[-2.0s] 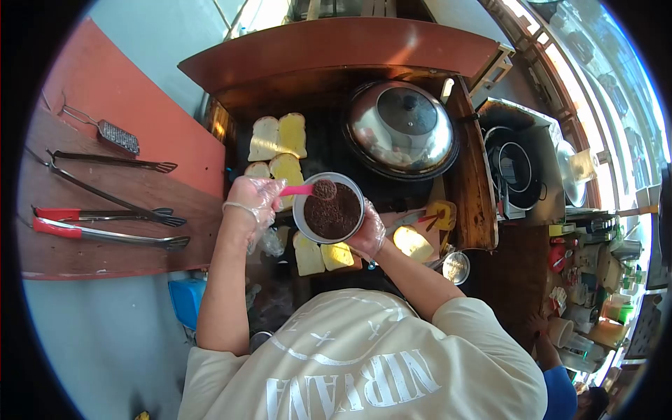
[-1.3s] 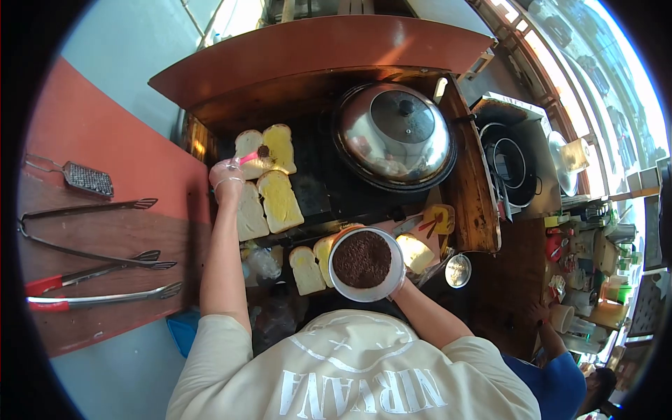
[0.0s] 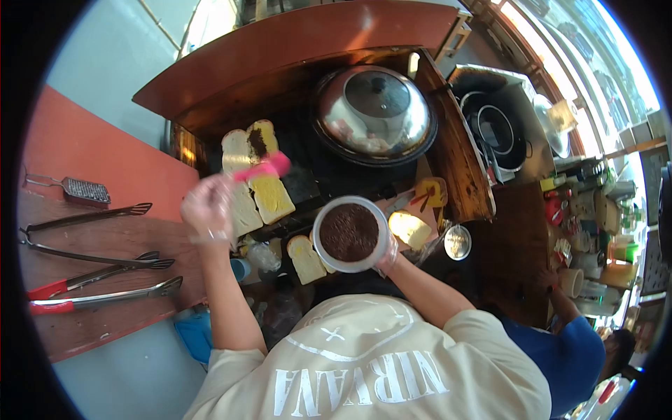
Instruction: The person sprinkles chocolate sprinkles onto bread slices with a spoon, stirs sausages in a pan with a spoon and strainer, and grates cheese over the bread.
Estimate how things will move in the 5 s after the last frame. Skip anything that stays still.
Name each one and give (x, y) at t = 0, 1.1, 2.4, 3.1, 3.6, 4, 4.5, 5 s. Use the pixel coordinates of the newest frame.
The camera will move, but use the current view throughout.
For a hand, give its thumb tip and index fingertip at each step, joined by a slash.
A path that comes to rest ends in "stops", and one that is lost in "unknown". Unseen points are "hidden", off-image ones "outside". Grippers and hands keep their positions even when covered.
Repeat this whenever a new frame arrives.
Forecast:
pink plastic spoon: (261, 169) (297, 197) (254, 152) (230, 133) (351, 242) (307, 232) (242, 170) (236, 161)
tub of chocolate sprinkles: (351, 234) (324, 208) (367, 235) (366, 241) (332, 222) (319, 224) (326, 212) (358, 225)
left hand: (227, 176)/(231, 182) (272, 195)/(272, 208) (238, 152)/(238, 160) (216, 138)/(216, 140) (348, 239)/(336, 247) (284, 229)/(280, 238) (223, 173)/(226, 183) (221, 162)/(220, 167)
right hand: (370, 214)/(352, 213) (355, 192)/(333, 189) (378, 208)/(356, 209) (381, 220)/(362, 219) (362, 208)/(339, 207) (351, 208)/(328, 205) (349, 198)/(330, 195) (367, 205)/(348, 203)

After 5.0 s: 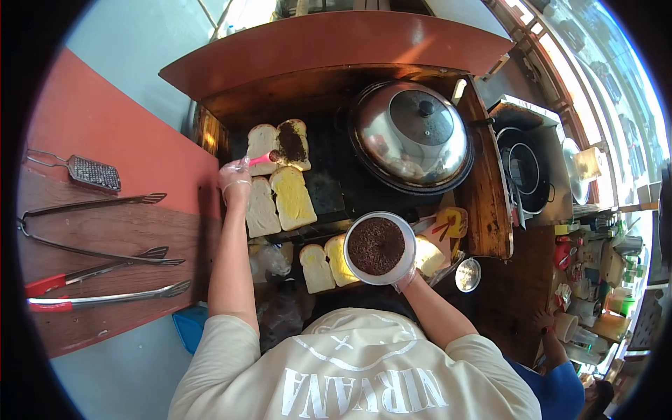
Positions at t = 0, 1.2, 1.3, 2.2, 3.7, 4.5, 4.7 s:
pink plastic spoon: (262, 160) (263, 146) (261, 163) (379, 297) (259, 189) (274, 207) (356, 259)
tub of chocolate sprinkles: (379, 248) (385, 266) (386, 266) (362, 263) (378, 256) (363, 256) (356, 250)
left hand: (247, 158)/(244, 163) (245, 149)/(244, 157) (243, 167)/(247, 174) (374, 287)/(363, 292) (246, 193)/(244, 195) (253, 218)/(250, 216) (348, 264)/(339, 264)
right hand: (392, 228)/(373, 224) (399, 245)/(378, 240) (403, 246)/(381, 242) (396, 256)/(370, 250) (397, 235)/(372, 234) (386, 244)/(367, 237) (385, 239)/(365, 233)

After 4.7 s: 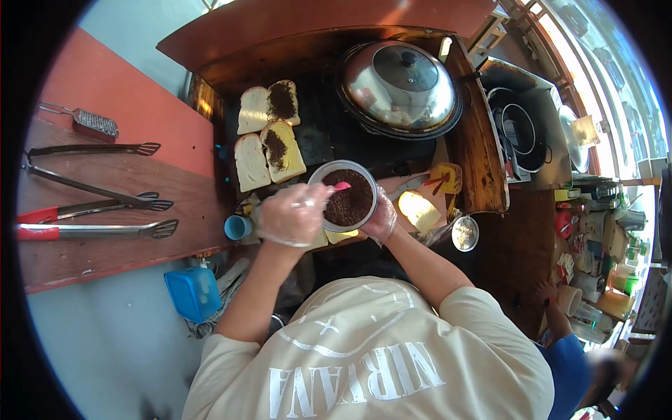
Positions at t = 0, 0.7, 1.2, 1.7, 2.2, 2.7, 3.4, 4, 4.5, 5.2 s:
pink plastic spoon: (337, 188) (300, 180) (270, 160) (261, 131) (270, 161) (363, 199) (286, 175) (256, 137) (269, 150) (257, 160)
tub of chocolate sprinkles: (344, 195) (326, 187) (348, 194) (362, 204) (363, 203) (346, 193) (335, 190) (351, 200) (353, 201) (358, 211)
left hand: (329, 194)/(319, 194) (275, 175)/(276, 186) (252, 160)/(254, 170) (245, 136)/(246, 138) (256, 167)/(254, 167) (360, 201)/(355, 203) (262, 174)/(265, 184) (241, 140)/(242, 149) (249, 152)/(248, 157) (241, 166)/(238, 167)
right hand: (374, 184)/(353, 178) (359, 176)/(338, 170) (371, 179)/(352, 175) (379, 187)/(361, 182) (385, 190)/(365, 186) (379, 184)/(356, 181) (365, 180)/(345, 175) (375, 188)/(359, 183) (379, 190)/(359, 184) (383, 199)/(364, 194)

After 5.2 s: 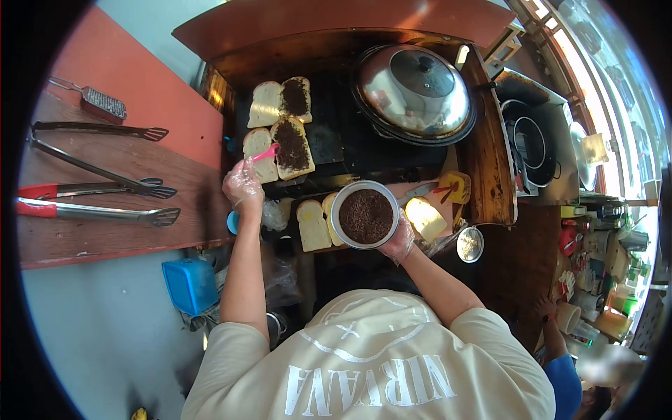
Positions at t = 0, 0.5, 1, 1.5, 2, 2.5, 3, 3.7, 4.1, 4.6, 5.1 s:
pink plastic spoon: (266, 154) (373, 221) (368, 245) (327, 232) (326, 236) (316, 209) (329, 212) (413, 270) (381, 253) (329, 229) (325, 218)
tub of chocolate sprinkles: (365, 214) (366, 220) (365, 230) (388, 233) (411, 246) (417, 257) (414, 258) (393, 250) (387, 244) (406, 241) (422, 250)
left hand: (249, 160)/(245, 161) (375, 233)/(369, 232) (351, 236)/(343, 249) (304, 231)/(307, 240) (311, 238)/(313, 245) (302, 214)/(302, 215) (316, 220)/(313, 217) (408, 265)/(400, 267) (362, 248)/(359, 253) (313, 230)/(312, 234) (315, 221)/(315, 224)
right hand: (391, 204)/(372, 197) (400, 212)/(377, 205) (401, 219)/(378, 213) (415, 227)/(392, 221) (434, 237)/(413, 232) (441, 247)/(420, 240) (440, 248)/(421, 241) (428, 238)/(405, 232) (422, 233)/(400, 226) (431, 234)/(411, 227) (443, 239)/(425, 233)

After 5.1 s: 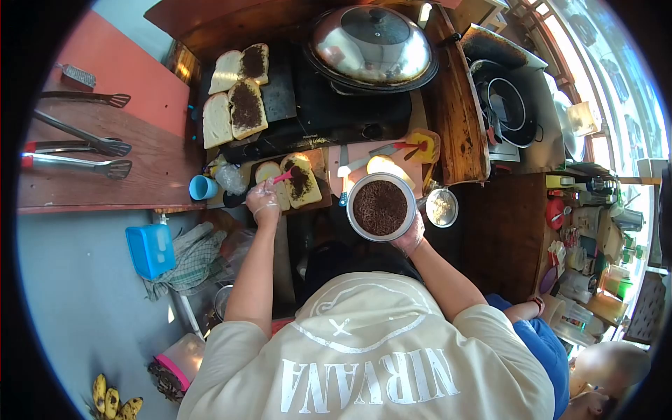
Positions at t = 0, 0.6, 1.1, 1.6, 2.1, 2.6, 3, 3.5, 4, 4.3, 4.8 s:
pink plastic spoon: (280, 177) (291, 178) (282, 186) (339, 193) (369, 211) (283, 185) (273, 174) (286, 184) (277, 193) (274, 186) (279, 174)
tub of chocolate sprinkles: (381, 207) (393, 204) (394, 207) (388, 208) (376, 203) (381, 200) (390, 206) (395, 208) (398, 213) (399, 218) (383, 201)
left hand: (269, 180)/(271, 184) (276, 180)/(275, 184) (271, 190)/(271, 192) (307, 192)/(305, 191) (351, 202)/(344, 208) (262, 187)/(266, 192) (262, 176)/(263, 179) (273, 184)/(274, 189) (266, 196)/(266, 199) (260, 190)/(260, 193) (261, 178)/(265, 183)
right hand: (405, 195)/(385, 188) (413, 193)/(393, 187) (417, 197)/(393, 190) (410, 198)/(387, 191) (400, 192)/(376, 184) (402, 191)/(381, 183) (413, 192)/(392, 186) (416, 196)/(395, 190) (419, 197)/(396, 192) (418, 203)/(396, 196) (408, 200)/(389, 191)

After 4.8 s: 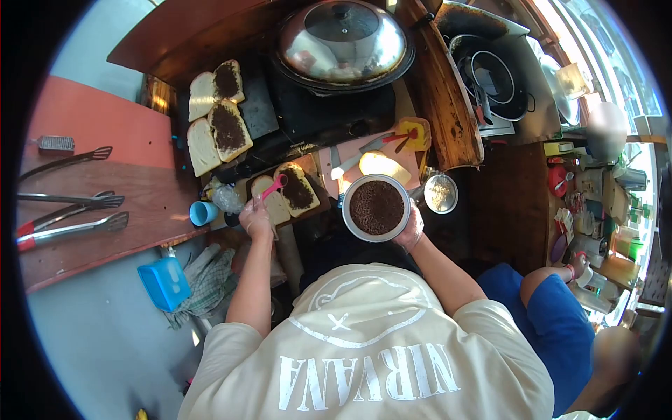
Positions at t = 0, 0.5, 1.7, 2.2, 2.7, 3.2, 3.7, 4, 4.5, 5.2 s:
pink plastic spoon: (273, 187) (364, 201) (603, 183) (591, 177) (595, 174) (593, 172) hidden hidden hidden hidden
tub of chocolate sprinkles: (376, 208) (372, 197) (607, 193) (593, 183) stops
domed steel wok lid: (343, 43) (343, 43) (343, 43) (343, 43) (343, 43) (343, 43) (343, 43) (346, 44) (330, 4) (467, 15)
long-handled mesh strainer: (491, 78) (491, 78) (491, 78) (491, 78) (491, 78) (491, 78) (491, 78) (491, 78) (493, 78) (511, 78)
left hand: (257, 195)/(261, 198) (342, 190)/(336, 176) (599, 177)/(594, 178) (581, 180)/(582, 173) (593, 179)/(590, 176) (589, 184)/(587, 183) (532, 20)/(520, 7) (359, 5)/(343, 1) outside outside
right hand: (404, 195)/(384, 188) (407, 189)/(385, 172) (603, 207)/(604, 191) (584, 191)/(584, 182) (581, 187)/(577, 182) (589, 200)/(582, 195) (614, 160)/(613, 156) (529, 119)/(524, 128) (480, 100)/(483, 120) (536, 151)/(531, 156)

